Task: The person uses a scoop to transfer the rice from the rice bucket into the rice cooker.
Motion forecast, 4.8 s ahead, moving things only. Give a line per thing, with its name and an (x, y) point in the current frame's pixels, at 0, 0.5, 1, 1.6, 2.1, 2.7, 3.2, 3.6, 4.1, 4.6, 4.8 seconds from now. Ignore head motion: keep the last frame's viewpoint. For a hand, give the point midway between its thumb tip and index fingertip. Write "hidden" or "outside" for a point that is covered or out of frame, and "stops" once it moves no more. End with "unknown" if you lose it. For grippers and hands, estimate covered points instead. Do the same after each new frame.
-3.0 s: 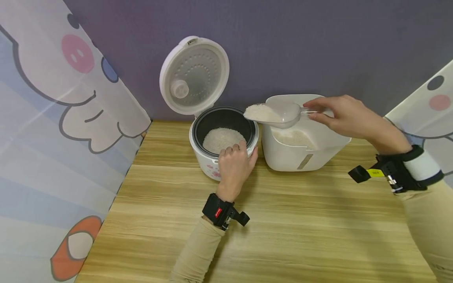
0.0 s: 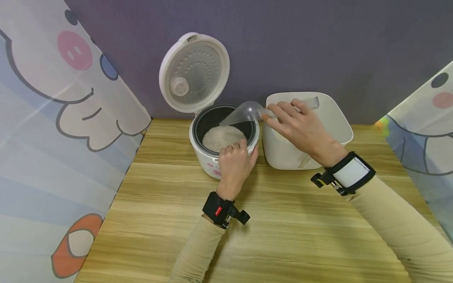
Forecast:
clear plastic rice scoop: (257, 111) (265, 110) (287, 111) (306, 116) (318, 117) (326, 126) (324, 133) (326, 136) (327, 141) (324, 146) (322, 151)
white plastic rice bucket: (304, 131) (304, 131) (304, 131) (304, 131) (305, 132) (310, 132) (310, 134) (311, 141) stops
left hand: (249, 148) (250, 148) (251, 145) (292, 145) (295, 149) (295, 167) (292, 174) (296, 184) (295, 182) stops
right hand: (272, 112) (284, 111) (309, 117) (324, 123) (338, 125) (346, 134) (342, 138) (344, 138) (348, 138) (343, 142) (338, 147)

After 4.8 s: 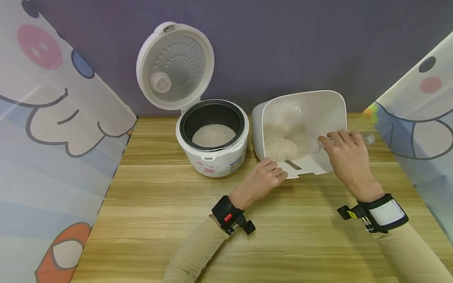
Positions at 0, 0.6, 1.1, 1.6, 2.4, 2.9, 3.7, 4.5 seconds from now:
clear plastic rice scoop: (313, 143) (307, 147) (299, 150) (297, 151) (298, 146) (305, 144) (313, 141) (305, 124)
right hand: (329, 138) (322, 146) (311, 149) (309, 150) (313, 148) (321, 146) (334, 141) (327, 123)

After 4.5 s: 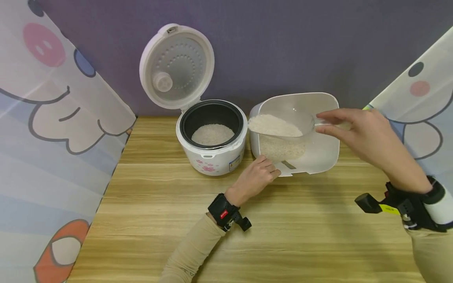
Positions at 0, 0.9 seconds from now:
clear plastic rice scoop: (302, 123) (252, 103)
right hand: (322, 123) (266, 96)

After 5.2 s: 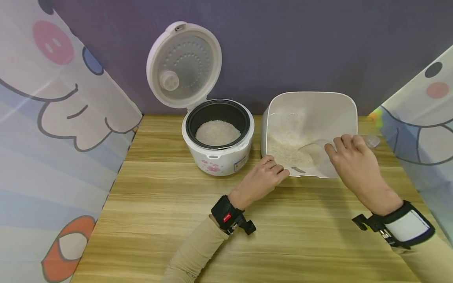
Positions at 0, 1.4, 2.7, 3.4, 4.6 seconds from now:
clear plastic rice scoop: (323, 149) (307, 154) (302, 155) (305, 151) (317, 144)
right hand: (345, 149) (321, 152) (316, 155) (320, 152) (337, 146)

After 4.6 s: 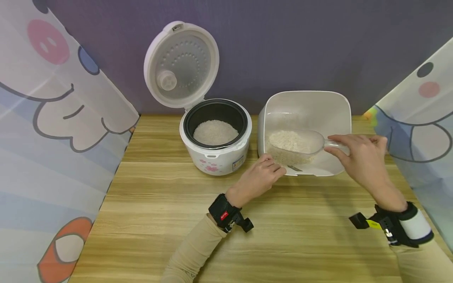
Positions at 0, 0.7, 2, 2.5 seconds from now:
clear plastic rice scoop: (314, 143) (320, 134) (258, 105) (255, 100)
right hand: (334, 145) (343, 133) (272, 97) (269, 92)

